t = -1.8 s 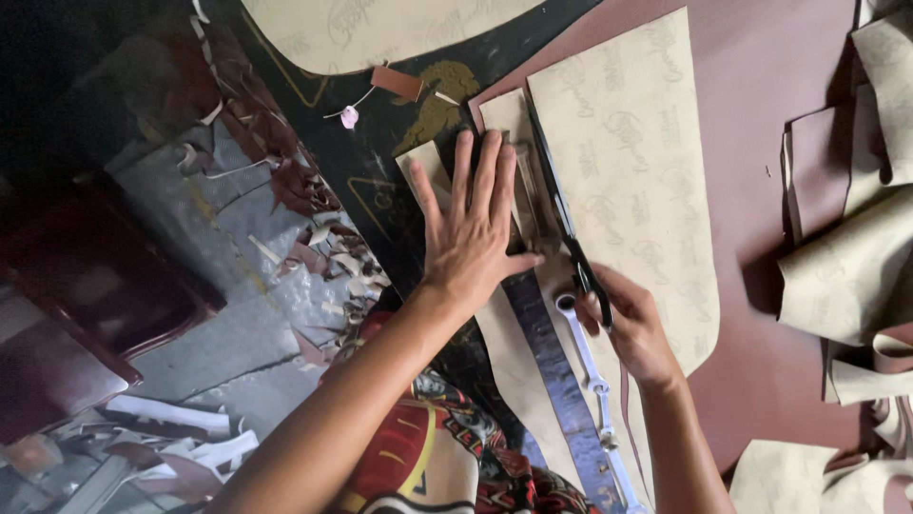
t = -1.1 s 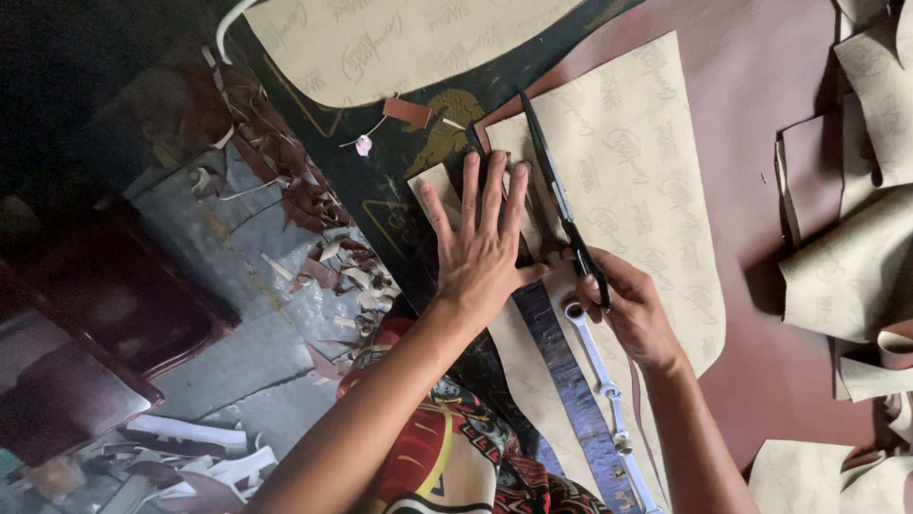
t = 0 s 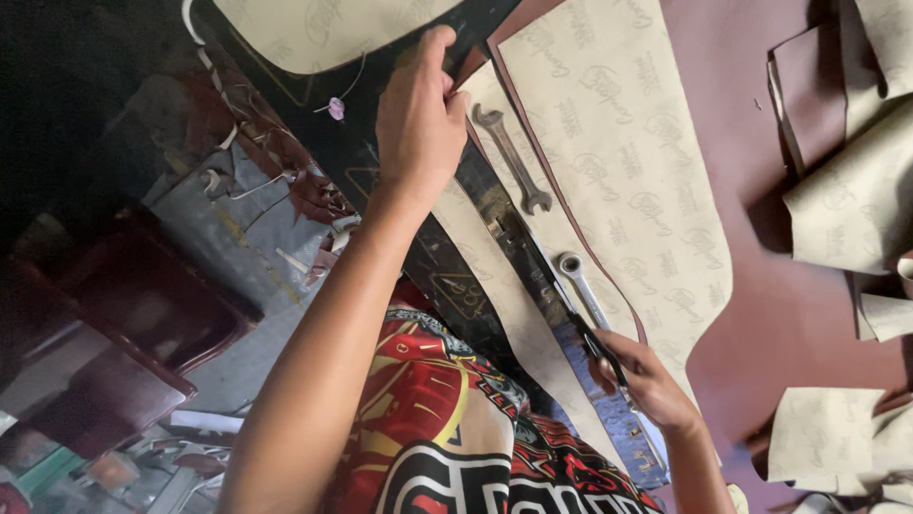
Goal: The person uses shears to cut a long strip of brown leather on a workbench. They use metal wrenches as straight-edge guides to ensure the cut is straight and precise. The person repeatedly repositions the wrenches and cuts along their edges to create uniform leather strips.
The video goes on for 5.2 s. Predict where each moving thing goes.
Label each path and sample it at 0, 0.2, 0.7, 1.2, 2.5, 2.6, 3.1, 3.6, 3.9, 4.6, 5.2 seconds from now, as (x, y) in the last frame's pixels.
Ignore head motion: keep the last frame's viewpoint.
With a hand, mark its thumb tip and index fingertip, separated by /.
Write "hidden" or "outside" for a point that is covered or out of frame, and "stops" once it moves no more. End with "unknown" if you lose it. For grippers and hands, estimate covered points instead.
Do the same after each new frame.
black tailor's shears: (576, 317) (563, 286) (550, 270) (542, 258) (516, 206) (512, 206) (553, 329) (508, 356) (441, 296) (352, 166) (353, 154)
small brown leather offcut: hidden hidden hidden hidden hidden hidden hidden hidden hidden (464, 44) (480, 53)
short brown leather sliver: (468, 117) (468, 119) (467, 121) (466, 122) (445, 102) (440, 102) (463, 142) hidden hidden hidden hidden
left hand: (468, 96)/(451, 39) (470, 107)/(448, 50) (464, 112)/(441, 56) (461, 108)/(439, 52) (435, 95)/(423, 67) (432, 92)/(420, 64) (444, 126)/(448, 97) (330, 262)/(333, 247) (318, 140)/(329, 126) (440, 18)/(458, 11) (460, 56)/(492, 31)
right hand: (600, 363)/(582, 339) (592, 338)/(572, 314) (570, 311)/(551, 286) (565, 302)/(548, 277) (531, 252)/(515, 228) (528, 251)/(512, 227) (582, 373)/(573, 340) (519, 395)/(509, 387) (449, 362)/(434, 340) (306, 223)/(309, 193) (304, 197)/(314, 166)

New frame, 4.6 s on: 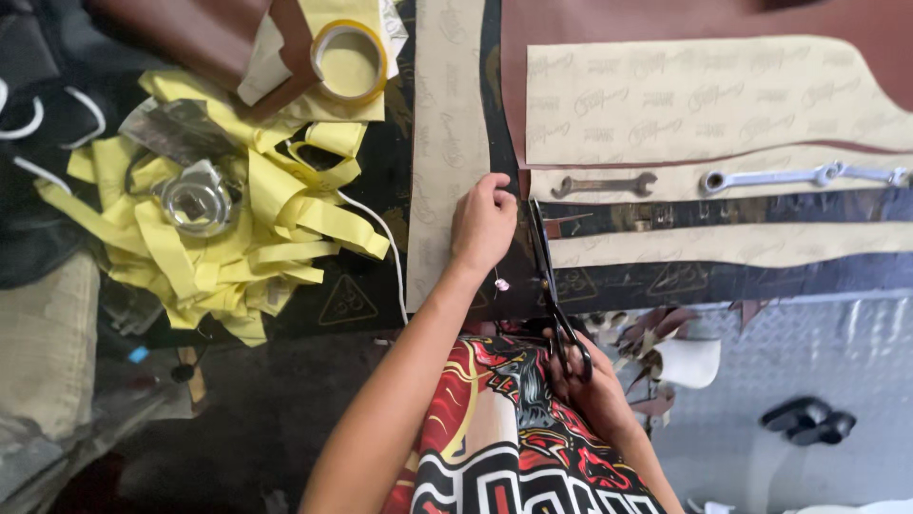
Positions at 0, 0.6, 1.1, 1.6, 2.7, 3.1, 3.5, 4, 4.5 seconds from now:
black tailor's shears: (551, 296) (544, 290) (557, 295) (547, 290) (538, 289) (605, 318) (804, 318) outside outside
silver ratchet wrench: (770, 178) (770, 178) (770, 178) (770, 178) (770, 178) (770, 178) (770, 178) (745, 186) (731, 185)
small brown leather offcut: (524, 184) (534, 176) (534, 173) (529, 194) (510, 192) (489, 206) (467, 220) stops
left hand: (503, 191)/(503, 177) (530, 190)/(524, 161) (541, 191)/(539, 159) (524, 196)/(520, 188) (518, 207)/(514, 215) (526, 220)/(522, 215) (740, 244)/(758, 229) (887, 190)/(905, 170) (843, 180)/(852, 167)
right hand: (574, 347)/(549, 333) (557, 337)/(534, 319) (572, 349)/(546, 330) (557, 335)/(537, 318) (546, 338)/(536, 318) (622, 384)/(608, 355) (805, 373)/(763, 343) outside outside

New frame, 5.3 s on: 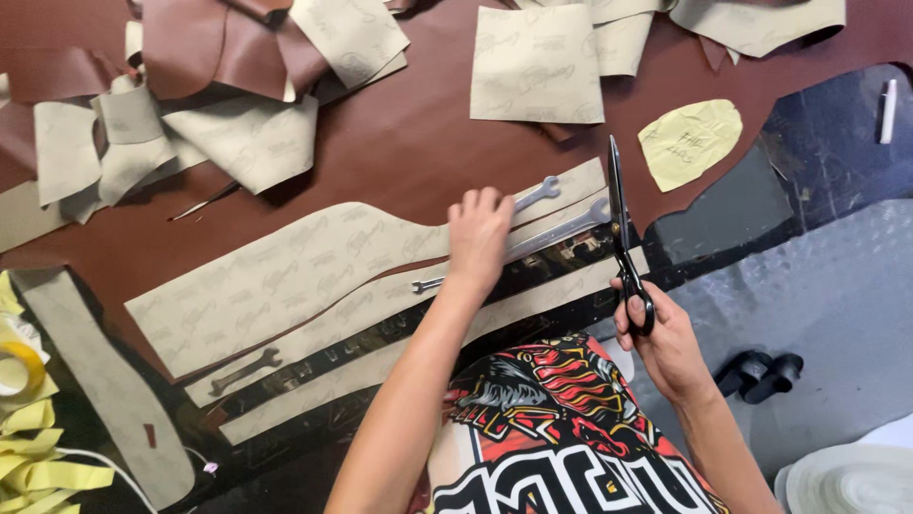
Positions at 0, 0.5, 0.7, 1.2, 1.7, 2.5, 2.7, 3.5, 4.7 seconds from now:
black tailor's shears: (622, 246) (637, 240) (635, 240) (619, 244) (523, 310) (478, 334) (512, 323) (695, 263) (613, 257)
large silver combination wrench: (556, 233) (568, 233) (555, 239) (382, 261) (282, 273) stops
dark open-ended wrench: (245, 371) (245, 371) (245, 371) (245, 371) (245, 371) (252, 399) (264, 390) stops
narrow beige-backed leather strip: (407, 290) (407, 290) (407, 290) (407, 290) (407, 290) (402, 297) (403, 293) (399, 315) (401, 318)
left hand: (500, 222)/(507, 205) (531, 238)/(535, 219) (544, 250)/(544, 239) (365, 282)/(379, 258) (316, 312)/(313, 288) (300, 379)/(280, 359) (412, 335)/(408, 303) (564, 282)/(575, 249) (565, 195)/(586, 167)
right hand: (635, 299)/(614, 287) (654, 290)/(630, 277) (652, 287)/(629, 277) (638, 301)/(616, 286) (541, 361)/(529, 345) (490, 380)/(481, 362) (524, 370)/(513, 354) (722, 300)/(695, 292) (647, 313)/(627, 294)

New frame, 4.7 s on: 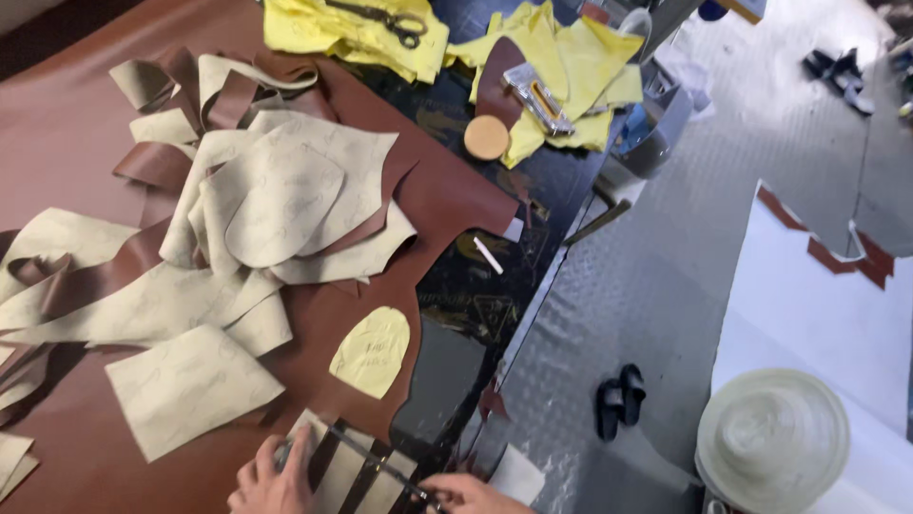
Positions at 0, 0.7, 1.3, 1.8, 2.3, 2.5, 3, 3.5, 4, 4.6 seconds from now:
black tailor's shears: (388, 471) (389, 471) (392, 480) (387, 474) (394, 472) (415, 449) (388, 407) (365, 415) (352, 422) (341, 433)
left hand: (298, 464)/(302, 428) (293, 498)/(300, 443) (286, 496)/(295, 439) (286, 489)/(291, 437) (283, 482)/(274, 450) outside outside outside outside outside
right hand: (443, 506)/(420, 495) outside/(418, 502) outside/(409, 503) (421, 510)/(406, 501) (430, 502)/(413, 493) (461, 466)/(452, 463) (421, 380)/(403, 385) (397, 389)/(385, 396) (382, 397)/(369, 404) (371, 405)/(358, 413)

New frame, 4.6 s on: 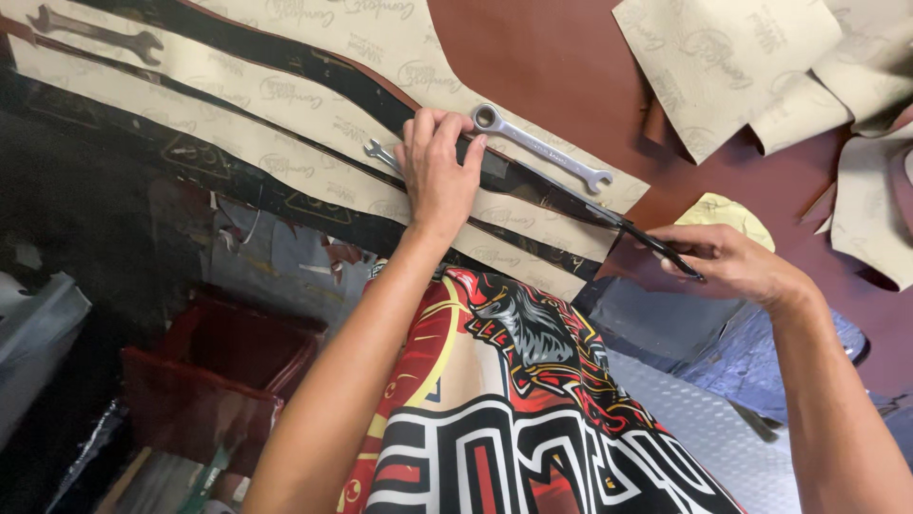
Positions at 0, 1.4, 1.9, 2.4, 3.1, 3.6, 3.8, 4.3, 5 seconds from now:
black tailor's shears: (622, 223) (587, 197) (572, 190) (545, 190) (498, 171) (484, 155) (479, 152) (469, 126) (432, 91)
long thin brown leather trimming: hidden (440, 123) (413, 112) (437, 138) (422, 118) (406, 106) (388, 87) (379, 90) (362, 91)
left hand: (485, 142)/(471, 131) (446, 118)/(430, 93) (399, 116)/(398, 104) (446, 164)/(441, 152) (425, 125)/(422, 122) (413, 115)/(416, 122) (399, 95)/(401, 105) (393, 112)/(395, 123) (375, 119)/(378, 128)
right hand: (671, 265)/(647, 240) (630, 228)/(611, 211) (610, 222)/(591, 205) (586, 225)/(566, 209) (527, 213)/(515, 202) (512, 198)/(498, 184) (512, 190)/(496, 181) (502, 162)/(493, 149) (472, 112)/(456, 104)

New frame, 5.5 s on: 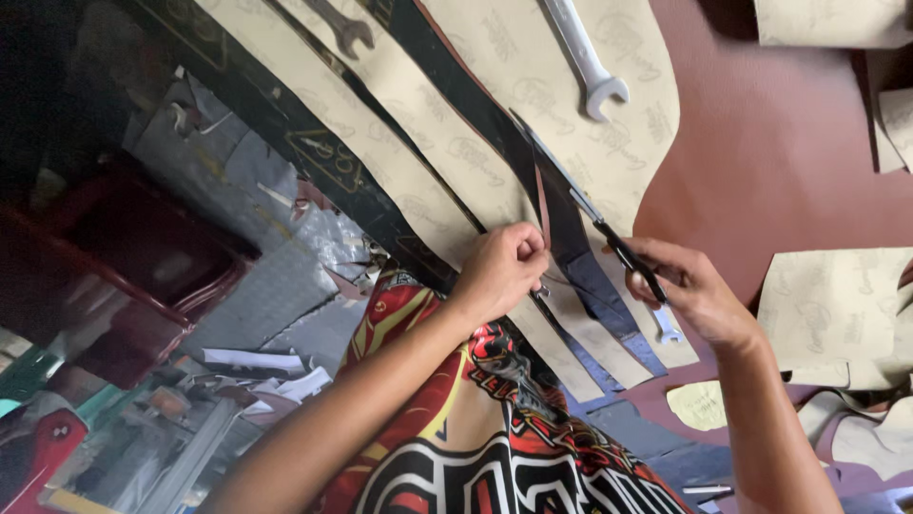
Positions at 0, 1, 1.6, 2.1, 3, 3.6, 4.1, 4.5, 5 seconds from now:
black tailor's shears: (596, 221) (566, 191) (542, 170) (520, 151) (479, 97) (454, 59) (430, 30) (415, 11) outside
long thin brown leather trimming: (544, 214) (518, 241) (450, 76) (441, 55) (424, 36) (410, 39) (409, 48) stops
left hand: (545, 255)/(538, 260) (487, 226)/(482, 226) (447, 73)/(441, 64) (443, 49)/(447, 62) (424, 29)/(417, 33) (411, 31)/(410, 36) (411, 36)/(407, 43) stops
right hand: (629, 277)/(611, 252) (598, 242)/(578, 215) (563, 227)/(550, 201) (541, 210)/(531, 184) (499, 158)/(490, 134) (483, 122)/(471, 98) (465, 101)/(454, 76) (446, 76)/(438, 59) (410, 17)/(403, 13)

